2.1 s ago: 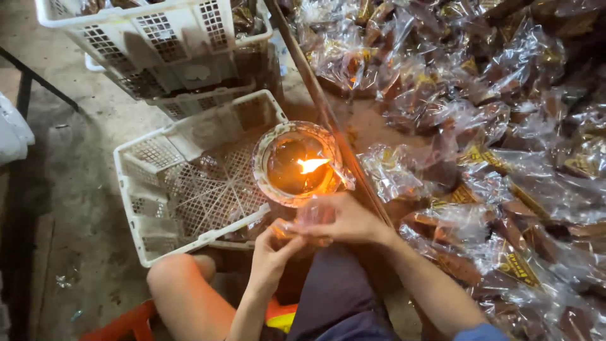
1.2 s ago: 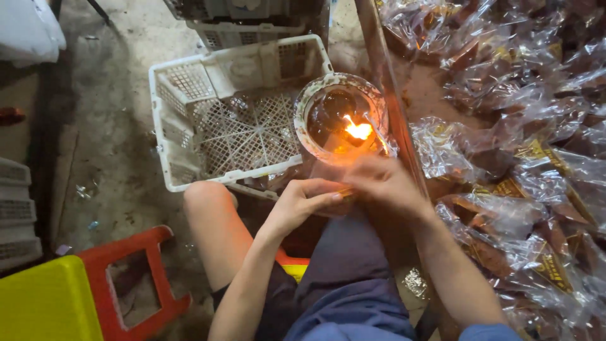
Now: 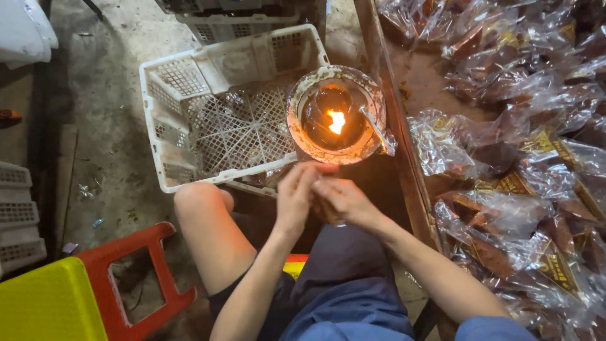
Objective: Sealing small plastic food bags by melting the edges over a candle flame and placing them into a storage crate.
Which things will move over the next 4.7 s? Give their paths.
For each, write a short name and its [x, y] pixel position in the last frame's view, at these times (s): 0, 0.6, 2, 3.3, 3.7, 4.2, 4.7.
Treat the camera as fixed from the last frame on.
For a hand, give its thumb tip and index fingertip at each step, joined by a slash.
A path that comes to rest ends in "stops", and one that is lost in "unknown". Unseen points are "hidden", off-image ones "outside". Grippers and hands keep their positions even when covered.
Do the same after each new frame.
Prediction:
clear bag with brown triangular food: [325, 204] [339, 167] [205, 130] stops
clear bag with brown triangular food: hidden hidden [407, 186] [353, 216] [324, 209] [327, 186] [340, 170]
left hand: [317, 165]/[328, 161] [331, 179]/[342, 188] [324, 178]/[359, 186] [336, 209]/[340, 211] [330, 196]/[329, 187] [320, 176]/[322, 177] [324, 179]/[333, 180]
right hand: [314, 186]/[314, 205] [338, 158]/[324, 172] [368, 176]/[369, 167] [352, 171]/[338, 162] [346, 188]/[335, 183] [333, 169]/[318, 164] [340, 144]/[343, 151]

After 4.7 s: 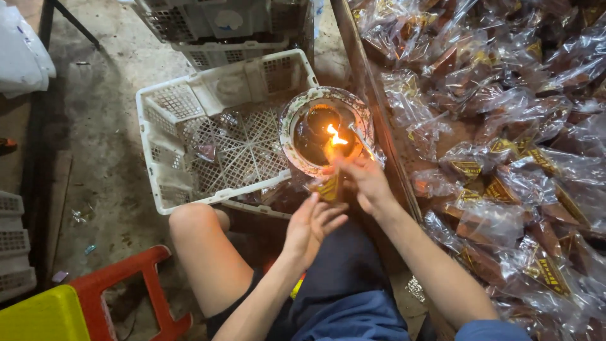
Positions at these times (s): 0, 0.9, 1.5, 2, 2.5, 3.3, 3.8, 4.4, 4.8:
clear bag with brown triangular food: [330, 182] [203, 193] stops
clear bag with brown triangular food: hidden [461, 156] [328, 208] [330, 205] [343, 236] [330, 229] [310, 201] [312, 209] [335, 179]
left hand: [318, 192]/[327, 194] [283, 183]/[308, 186] [320, 203]/[324, 196] [322, 196]/[315, 204] [347, 234]/[357, 233] [332, 226]/[339, 226] [301, 192]/[303, 188] [287, 184]/[299, 174] [326, 197]/[343, 206]
right hand: [332, 158]/[335, 165] [444, 171]/[461, 163] [334, 206]/[335, 184] [335, 188]/[339, 183] [334, 208]/[323, 208] [349, 218]/[339, 222] [342, 192]/[326, 173] [312, 204]/[309, 215] [333, 158]/[322, 178]

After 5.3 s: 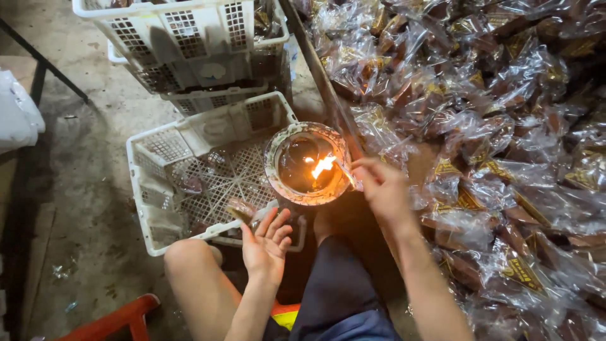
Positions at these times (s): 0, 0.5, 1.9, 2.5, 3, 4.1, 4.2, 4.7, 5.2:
clear bag with brown triangular food: hidden [423, 149] [312, 210] [337, 277] [327, 245] [307, 221] [317, 214] [321, 206] [310, 234]
left hand: [242, 223]/[277, 210] [272, 214]/[294, 217] [307, 218]/[306, 208] [284, 230]/[338, 240] [324, 245]/[329, 253] [297, 214]/[303, 216] [291, 212]/[300, 208] [285, 208]/[305, 219] [301, 218]/[312, 215]
right hand: [358, 171]/[351, 166] [413, 160]/[428, 143] [331, 197]/[334, 195] [337, 268]/[320, 270] [347, 207]/[334, 179] [302, 207]/[290, 208] [310, 193]/[304, 203] [315, 187]/[310, 197] [303, 214]/[304, 186]

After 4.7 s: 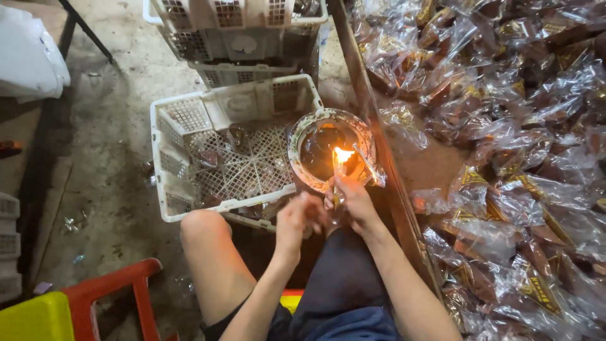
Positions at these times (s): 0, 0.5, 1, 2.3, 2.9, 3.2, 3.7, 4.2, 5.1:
clear bag with brown triangular food: [338, 197] [327, 221] hidden [286, 119] stops
clear bag with brown triangular food: [431, 201] [431, 201] [425, 205] [338, 232] [353, 230] [342, 222] [338, 210] [329, 201] [265, 174]
left hand: [305, 193]/[324, 207] [319, 205]/[330, 204] [289, 197]/[314, 200] [296, 193]/[339, 209] [353, 241]/[363, 243] [342, 230]/[345, 220] [333, 209]/[330, 196] [310, 195]/[336, 217] [270, 197]/[303, 195]
right hand: [336, 177]/[330, 186] [323, 202]/[327, 174] [421, 221]/[416, 194] [358, 205]/[343, 204] [372, 200]/[360, 187] [373, 199]/[370, 209] [344, 199]/[348, 206] [332, 171]/[318, 187] [426, 124]/[420, 113]

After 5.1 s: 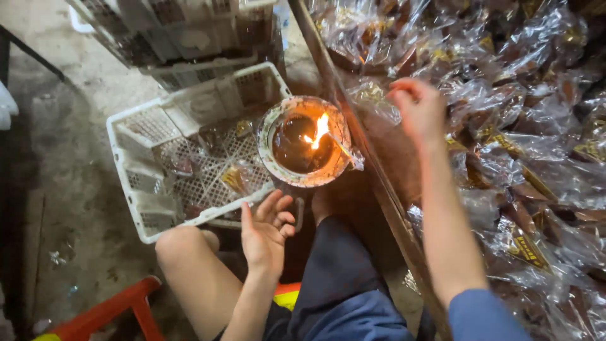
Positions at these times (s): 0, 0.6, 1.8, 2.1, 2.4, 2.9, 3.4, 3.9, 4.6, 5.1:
clear bag with brown triangular food: [237, 178] [239, 128] stops
clear bag with brown triangular food: hidden [362, 167] [317, 219] [305, 207] [295, 203] [314, 187] [231, 167] hidden hidden hidden
clear bag with brown triangular food: hidden hidden hidden hidden hidden hidden hidden [390, 132] [329, 231] [342, 226]
left hand: [245, 202]/[280, 193] [356, 233]/[321, 180] [330, 218]/[331, 212] [313, 208]/[305, 194] [288, 191]/[290, 188] [305, 199]/[322, 205] [241, 196]/[273, 190] [290, 196]/[313, 198] [342, 230]/[341, 223] [345, 233]/[346, 229]
right hand: [394, 98]/[386, 88] [357, 182]/[358, 164] [338, 211]/[326, 202] [327, 192]/[325, 190] [322, 184]/[313, 169] [309, 162]/[306, 170] [376, 114]/[374, 108] [423, 104]/[421, 104] [338, 195]/[327, 181] [352, 189]/[349, 145]

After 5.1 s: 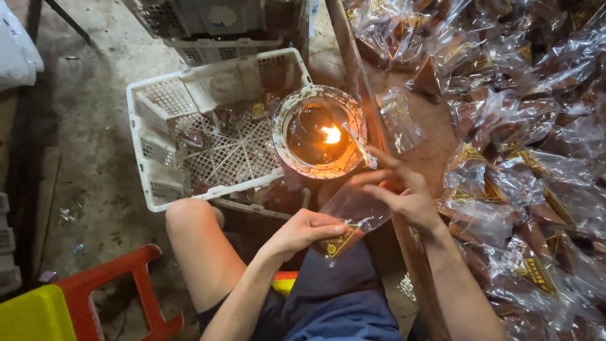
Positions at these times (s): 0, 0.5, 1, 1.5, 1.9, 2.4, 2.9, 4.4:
clear bag with brown triangular food: [348, 225] [309, 208] [285, 199] [302, 184] [281, 184] [163, 120] stops
clear bag with brown triangular food: hidden [464, 120] [464, 120] [464, 120] [464, 120] [489, 131] [312, 194] [310, 204]
left hand: [347, 232]/[349, 228] [320, 204]/[318, 190] [302, 184]/[309, 190] [306, 191]/[321, 196] [272, 181]/[288, 173] [300, 192]/[312, 191] [327, 203]/[320, 192] [307, 196]/[312, 195]
right hand: [360, 189]/[364, 144] [342, 191]/[341, 196] [312, 200]/[293, 175] [321, 153]/[314, 164] [333, 165]/[335, 144] [498, 128]/[507, 113] [349, 162]/[372, 141] [314, 187]/[301, 183]

